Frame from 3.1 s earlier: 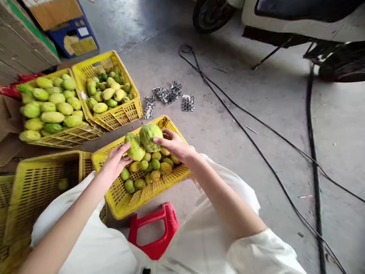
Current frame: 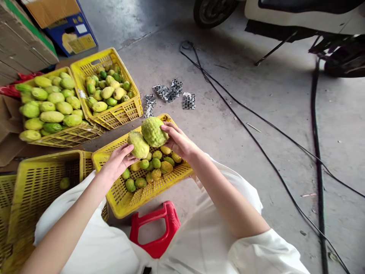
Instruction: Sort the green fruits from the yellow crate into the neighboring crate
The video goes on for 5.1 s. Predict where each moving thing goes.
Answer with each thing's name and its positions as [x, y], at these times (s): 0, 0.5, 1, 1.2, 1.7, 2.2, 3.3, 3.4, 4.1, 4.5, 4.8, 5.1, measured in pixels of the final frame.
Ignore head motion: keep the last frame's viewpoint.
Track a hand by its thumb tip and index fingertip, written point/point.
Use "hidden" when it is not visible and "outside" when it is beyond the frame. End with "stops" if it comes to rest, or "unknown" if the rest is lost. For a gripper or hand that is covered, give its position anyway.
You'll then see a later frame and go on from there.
pale yellow-green oblong citron: [139, 145] [138, 146] [136, 145] [136, 144] [139, 144] [136, 140] [135, 137] [134, 137] [132, 135] [129, 134] [132, 136] [132, 136]
left hand: [137, 146]/[134, 144] [135, 146]/[134, 145] [133, 147]/[130, 146] [135, 146]/[131, 145] [137, 144]/[134, 143] [129, 141]/[130, 137] [131, 138]/[131, 136] [130, 138]/[130, 134] [125, 134]/[126, 134] [126, 135]/[123, 139] [130, 138]/[127, 139] [131, 138]/[127, 139]
right hand: [157, 126]/[160, 126] [153, 135]/[160, 129] [152, 138]/[153, 130] [151, 139]/[154, 129] [155, 125]/[156, 128] [162, 123]/[158, 127] [154, 129]/[161, 128] [155, 129]/[161, 128] [159, 131]/[160, 122] [154, 134]/[157, 126] [153, 132]/[155, 126] [156, 132]/[157, 123]

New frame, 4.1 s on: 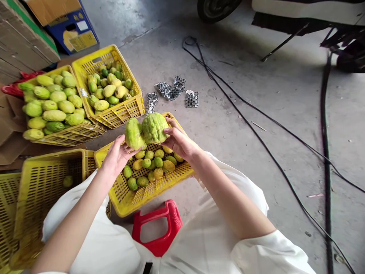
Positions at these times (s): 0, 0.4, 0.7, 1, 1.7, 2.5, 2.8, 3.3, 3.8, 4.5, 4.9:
left hand: [127, 134]/[128, 133] [128, 135]/[124, 138] [132, 138]/[129, 138] stops
right hand: [161, 130]/[162, 121] [157, 133]/[159, 124] [156, 132]/[157, 125] [158, 132]/[159, 122] [156, 131]/[160, 124] [158, 130]/[158, 125] [156, 130]/[157, 126] [158, 125]/[157, 124] [157, 126]/[158, 128] [162, 121]/[160, 122] [158, 127]/[160, 125]

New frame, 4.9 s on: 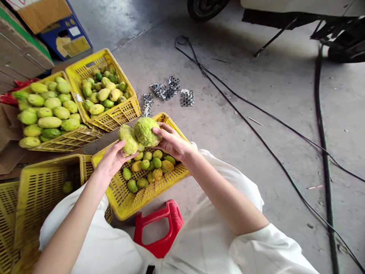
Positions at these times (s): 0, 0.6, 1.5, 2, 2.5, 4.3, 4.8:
pale yellow-green oblong citron: [129, 140] [131, 138] [122, 143] [84, 81] hidden hidden hidden
large bumpy green citron: [147, 132] [148, 132] [149, 134] [150, 132] [130, 156] hidden hidden
left hand: [127, 141]/[127, 136] [127, 141]/[125, 140] [120, 138]/[119, 143] [69, 78]/[77, 86] [121, 170]/[123, 161] unknown
right hand: [150, 128]/[154, 126] [151, 127]/[152, 128] [153, 126]/[149, 126] [155, 121]/[152, 128] [131, 150]/[135, 145] unknown

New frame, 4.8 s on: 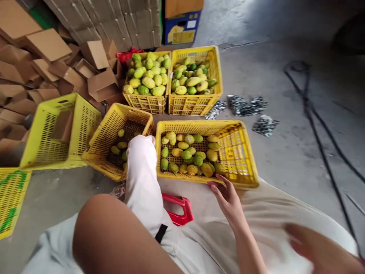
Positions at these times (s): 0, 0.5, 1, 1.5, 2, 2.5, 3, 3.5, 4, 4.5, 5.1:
bright green citron with a pale side: [165, 152] [165, 151] [165, 149] [165, 150] [188, 129] [199, 119] [205, 121] [200, 123] [204, 123] [209, 122] [216, 120]
ridged yellow citron: [177, 152] [176, 152] [176, 151] [174, 151] [204, 135] [235, 140] [233, 135] [235, 133] [234, 132] [230, 131] [238, 126]
right hand: [208, 180]/[212, 173] [188, 158]/[188, 155] [177, 150]/[173, 149] [175, 150]/[173, 147] [199, 137]/[205, 133] [240, 137]/[232, 135] [230, 138]/[234, 128] [239, 133]/[234, 128] [238, 133]/[233, 130] [239, 132]/[236, 133] [254, 127]/[247, 129]

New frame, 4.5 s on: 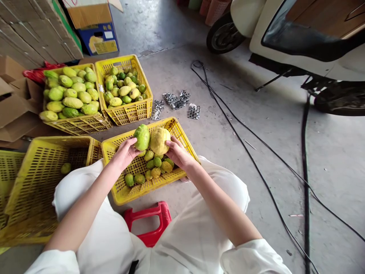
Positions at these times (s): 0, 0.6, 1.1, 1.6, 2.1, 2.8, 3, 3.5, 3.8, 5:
left hand: [138, 139]/[137, 137] [140, 136]/[134, 132] [145, 139]/[135, 136] [147, 143]/[140, 138] [141, 138]/[137, 136] [144, 139]/[139, 136] [143, 139]/[139, 137] [140, 137]/[136, 137] [140, 137]/[135, 137] [143, 137]/[138, 138]
right hand: [164, 141]/[166, 139] [170, 135]/[171, 133] [165, 138]/[168, 134] [166, 137]/[164, 135] [168, 136]/[168, 132] [165, 136]/[167, 133] stops

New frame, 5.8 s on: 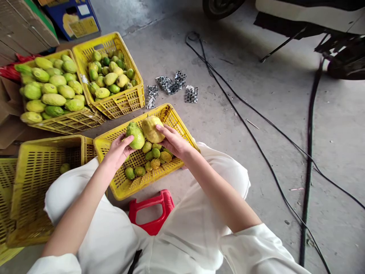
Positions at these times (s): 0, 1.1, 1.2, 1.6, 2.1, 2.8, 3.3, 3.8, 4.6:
bright green citron with a pale side: [135, 135] [134, 132] [135, 132] [133, 131] [134, 132] [130, 133] [128, 132] stops
left hand: [136, 136]/[131, 134] [132, 134]/[127, 133] [131, 134]/[127, 133] [132, 134]/[129, 132] [132, 132]/[131, 132] [129, 130]/[128, 129] [127, 130]/[124, 131] [130, 133]/[124, 133] [130, 133]/[120, 132]
right hand: [153, 125]/[151, 126] [153, 128]/[155, 124] [153, 128]/[157, 124] [153, 131]/[157, 126] [152, 129]/[155, 126] [152, 129]/[158, 125] [154, 131]/[160, 121] [157, 125]/[159, 120] [147, 141]/[158, 126]

